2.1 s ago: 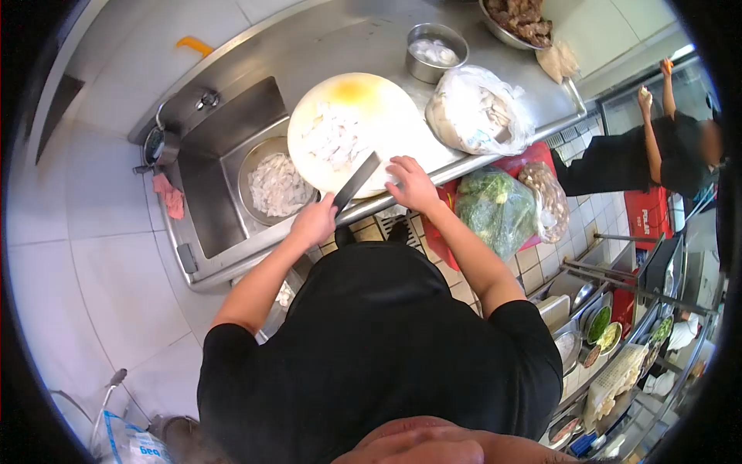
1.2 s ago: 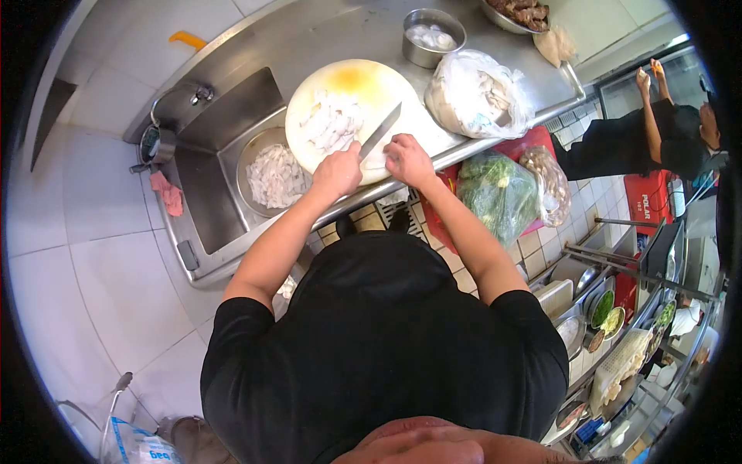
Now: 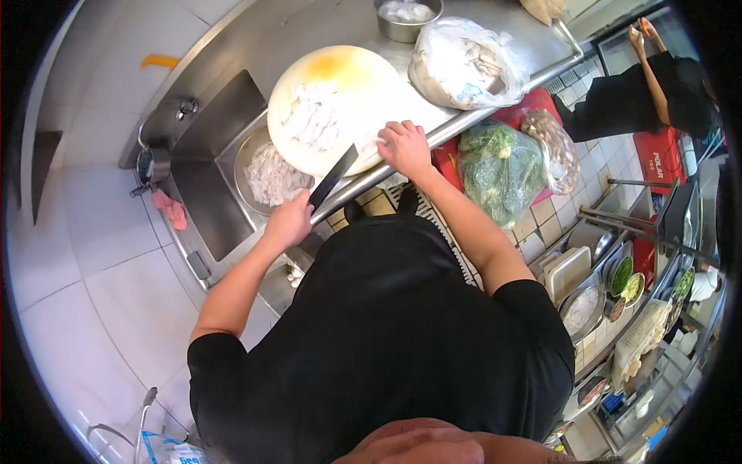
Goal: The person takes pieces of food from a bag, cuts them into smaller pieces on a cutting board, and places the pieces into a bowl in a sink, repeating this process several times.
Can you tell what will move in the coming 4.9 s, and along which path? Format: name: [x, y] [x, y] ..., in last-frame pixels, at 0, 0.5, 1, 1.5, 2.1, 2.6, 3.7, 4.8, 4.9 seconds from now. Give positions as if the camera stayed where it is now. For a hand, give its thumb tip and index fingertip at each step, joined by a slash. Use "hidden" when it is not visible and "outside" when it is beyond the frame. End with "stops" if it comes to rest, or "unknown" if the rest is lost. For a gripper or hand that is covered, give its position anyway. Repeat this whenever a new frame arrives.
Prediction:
steel cleaver: [333, 177] [358, 162] [355, 155] [360, 123] [352, 132] [322, 132] [319, 137] [329, 115] [331, 112]
white squid piece: [368, 153] [376, 151] [381, 147] hidden hidden hidden hidden hidden hidden
white squid piece: hidden hidden hidden hidden [470, 64] [440, 61] [307, 109] [350, 134] [343, 136]
left hand: [312, 204]/[306, 196] [339, 191]/[332, 184] [339, 179]/[333, 172] [352, 151]/[343, 150] [340, 158]/[333, 155] [312, 152]/[305, 146] [315, 152]/[305, 146] [309, 152]/[310, 137] [315, 148]/[315, 136]
right hand: [382, 142]/[383, 133] [384, 143]/[387, 140] [387, 146]/[390, 141] [467, 59]/[464, 45] [463, 55]/[465, 55] [444, 43]/[442, 39] [305, 99]/[314, 91] [360, 128]/[358, 120] [351, 128]/[349, 119]

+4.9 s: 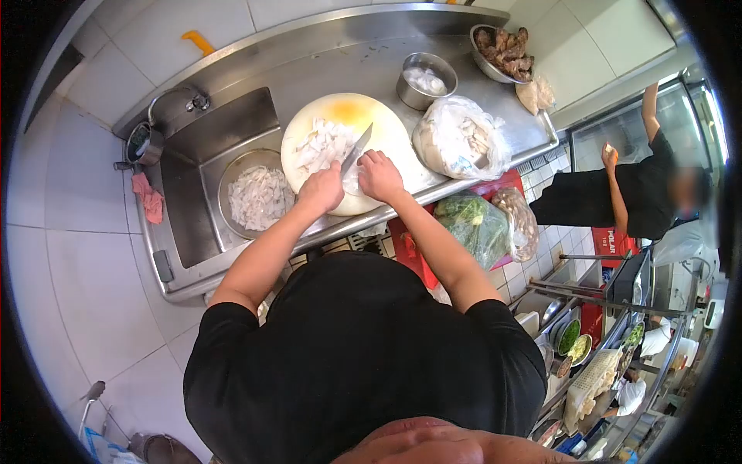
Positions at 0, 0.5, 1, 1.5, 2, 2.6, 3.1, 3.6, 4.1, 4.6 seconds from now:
steel cleaver: [355, 152] [327, 210] [362, 165] [371, 160] [377, 164] [381, 167] [381, 181] [359, 203] [355, 163] [337, 165]
white squid piece: [354, 177] [354, 179] [360, 183] [365, 184] [367, 185] [373, 188] [379, 194] [426, 169] hidden hidden
left hand: [333, 180]/[332, 170] [307, 241]/[303, 232] [339, 192]/[340, 176] [347, 187]/[346, 176] [352, 186]/[351, 178] [362, 191]/[356, 182] [360, 200]/[354, 194] [340, 224]/[332, 217] [343, 187]/[334, 184] [324, 187]/[317, 183]
right hand: [363, 172]/[362, 163] [361, 174]/[362, 163] [367, 176]/[367, 167] [371, 176]/[370, 168] [375, 178]/[376, 171] [381, 181]/[381, 174] [387, 185]/[387, 181] [423, 163]/[423, 159] [464, 148]/[471, 152] [461, 147]/[467, 144]

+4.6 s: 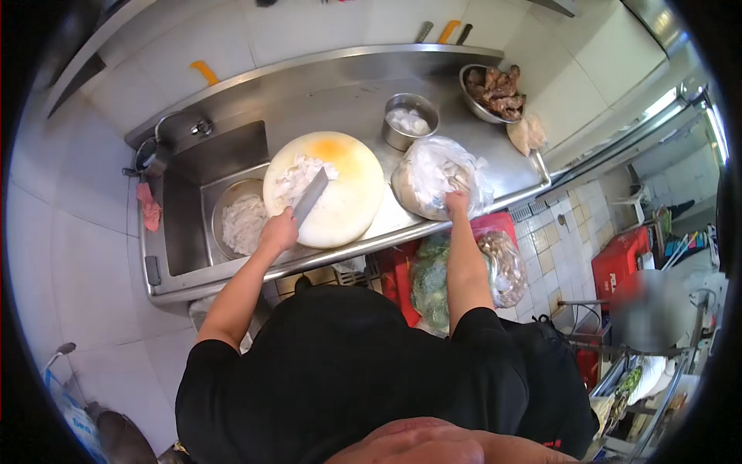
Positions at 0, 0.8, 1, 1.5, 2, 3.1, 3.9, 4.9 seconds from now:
steel cleaver: [308, 198] [312, 199] [312, 198] [311, 200] [314, 201] [315, 207] [321, 204] [301, 219]
white squid piece: hidden [453, 189] [469, 177] [389, 179] [349, 203] [347, 227] [336, 220] [327, 218]
left hand: [294, 218]/[290, 214] [294, 221]/[292, 216] [295, 220]/[292, 215] [292, 219]/[291, 213] [294, 221]/[295, 209] [298, 221]/[298, 209] [294, 223]/[296, 214] [272, 244]/[274, 233]
right hand: [442, 188]/[450, 185] [450, 186]/[451, 193] [471, 163]/[471, 166] [389, 157]/[397, 159] [355, 201]/[377, 189] [352, 226]/[355, 219] [354, 223]/[360, 212] [336, 213]/[339, 205]

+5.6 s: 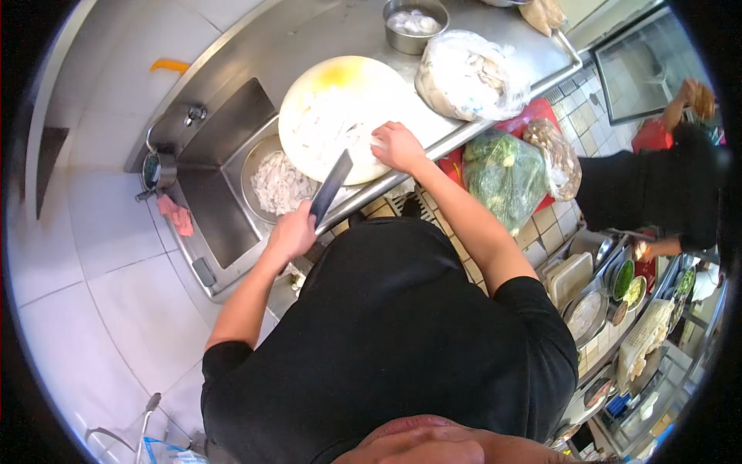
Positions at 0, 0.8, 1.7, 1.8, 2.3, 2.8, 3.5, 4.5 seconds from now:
steel cleaver: [330, 188] [370, 138] [364, 174] [370, 165] [355, 174] [268, 151] [305, 174] [234, 210]
white squid piece: [365, 151] [377, 155] [387, 153] [388, 149] [394, 131] hidden hidden hidden
left hand: [313, 214]/[308, 206] [352, 171]/[348, 160] [350, 201]/[343, 191] [357, 193]/[349, 183] [341, 201]/[332, 194] [261, 164]/[266, 164] [299, 168]/[305, 170] [233, 229]/[234, 231]
right hand: [377, 146]/[378, 136] [387, 150]/[386, 142] [395, 150]/[395, 145] [392, 152]/[393, 147] [391, 129]/[396, 122] [351, 139]/[384, 118] [310, 118]/[333, 102] [305, 203]/[294, 196]

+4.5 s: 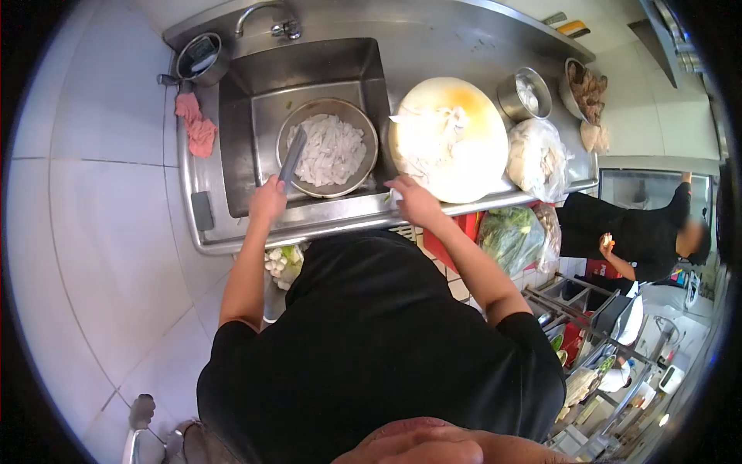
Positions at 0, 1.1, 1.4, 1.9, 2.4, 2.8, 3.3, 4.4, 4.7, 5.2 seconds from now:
steel cleaver: [292, 159] [314, 149] [373, 116] [416, 110] [400, 116] [366, 151] [408, 153] [288, 148] [385, 127] [454, 142]
pile of sliced squid strips: [430, 139] [430, 139] [430, 139] [430, 139] [425, 133] [424, 145] [411, 138] [331, 145] stops
left hand: [282, 180]/[277, 181] [306, 174]/[301, 177] [352, 143]/[344, 142] [393, 123]/[384, 120] [384, 128]/[377, 135] [351, 166]/[354, 170] [400, 164]/[400, 167] [283, 175]/[278, 179] [368, 153]/[359, 153] [431, 160]/[429, 150]
right hand: [399, 196]/[390, 183] [465, 208]/[469, 209] [463, 214]/[471, 203] [415, 168]/[418, 160] [447, 116]/[456, 107] [453, 146]/[469, 126] [421, 138]/[436, 126] [512, 175]/[512, 176] [523, 206]/[521, 205] [543, 209]/[544, 205]

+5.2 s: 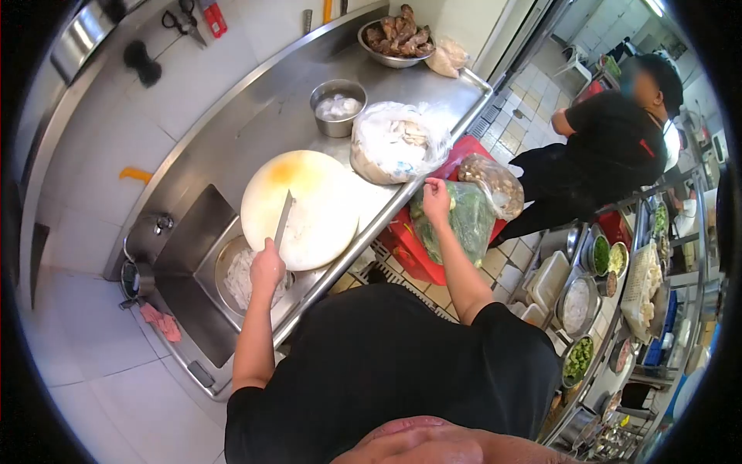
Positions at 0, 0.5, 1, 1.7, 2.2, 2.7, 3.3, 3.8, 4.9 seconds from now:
steel cleaver: [282, 222] [287, 222] [287, 222] [275, 225] [286, 242] [298, 252] [270, 246] [274, 238] [272, 238]
white squid piece: hidden hidden hidden [408, 150] [394, 139] [298, 175] [305, 225] [307, 223] [294, 242]
left hand: [273, 252]/[270, 245] [282, 249]/[274, 246] [283, 248]/[274, 248] [277, 250]/[268, 247] [285, 261]/[282, 260] [288, 271]/[286, 268] [265, 264]/[264, 262] [270, 258]/[264, 256] [269, 258]/[263, 256]
right hand: [428, 182]/[427, 177] [369, 169]/[369, 158] [374, 158]/[374, 142] [409, 151]/[416, 151] [396, 139]/[397, 120] [306, 168]/[297, 145] [331, 238]/[310, 232] [319, 233]/[310, 225] [300, 238]/[314, 220]

